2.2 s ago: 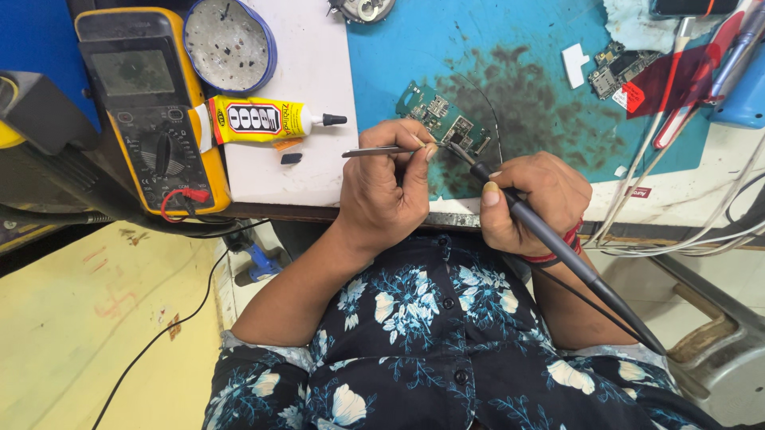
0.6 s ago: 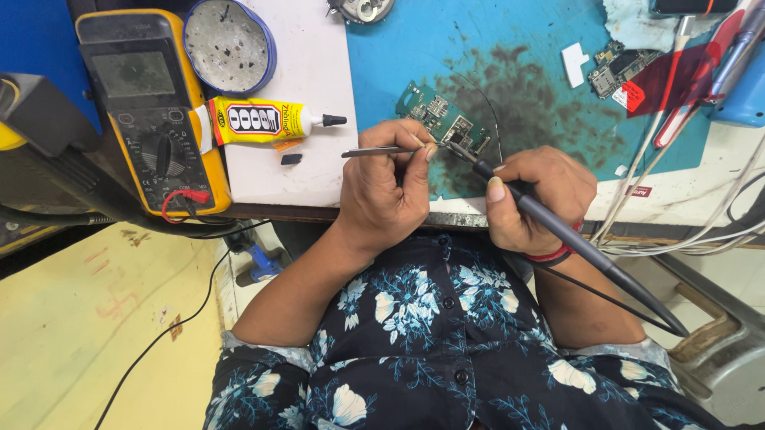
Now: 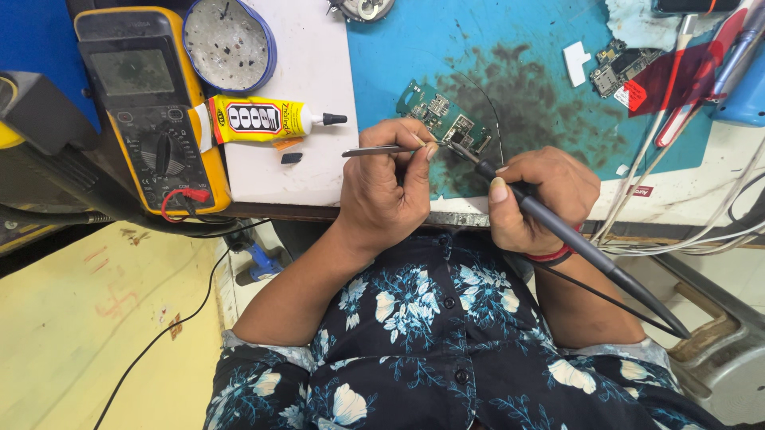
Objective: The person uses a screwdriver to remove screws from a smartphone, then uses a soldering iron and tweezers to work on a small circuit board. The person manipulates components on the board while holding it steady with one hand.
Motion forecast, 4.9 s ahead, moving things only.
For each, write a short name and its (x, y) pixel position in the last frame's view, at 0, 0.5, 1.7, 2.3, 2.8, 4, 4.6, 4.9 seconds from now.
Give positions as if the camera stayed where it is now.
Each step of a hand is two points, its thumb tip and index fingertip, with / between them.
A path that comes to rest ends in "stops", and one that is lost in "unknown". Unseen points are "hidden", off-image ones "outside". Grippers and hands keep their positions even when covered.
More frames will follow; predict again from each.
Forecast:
dark grey soldering iron: (549, 219) (550, 218) (548, 223) (544, 222) (544, 222) (572, 193) (566, 211) (555, 212)
right hand: (495, 178)/(511, 172) (496, 176)/(512, 173) (498, 178)/(515, 173) (493, 176)/(509, 176) (497, 177)/(510, 178) (529, 155)/(537, 135) (507, 172)/(520, 158) (500, 169)/(510, 167)

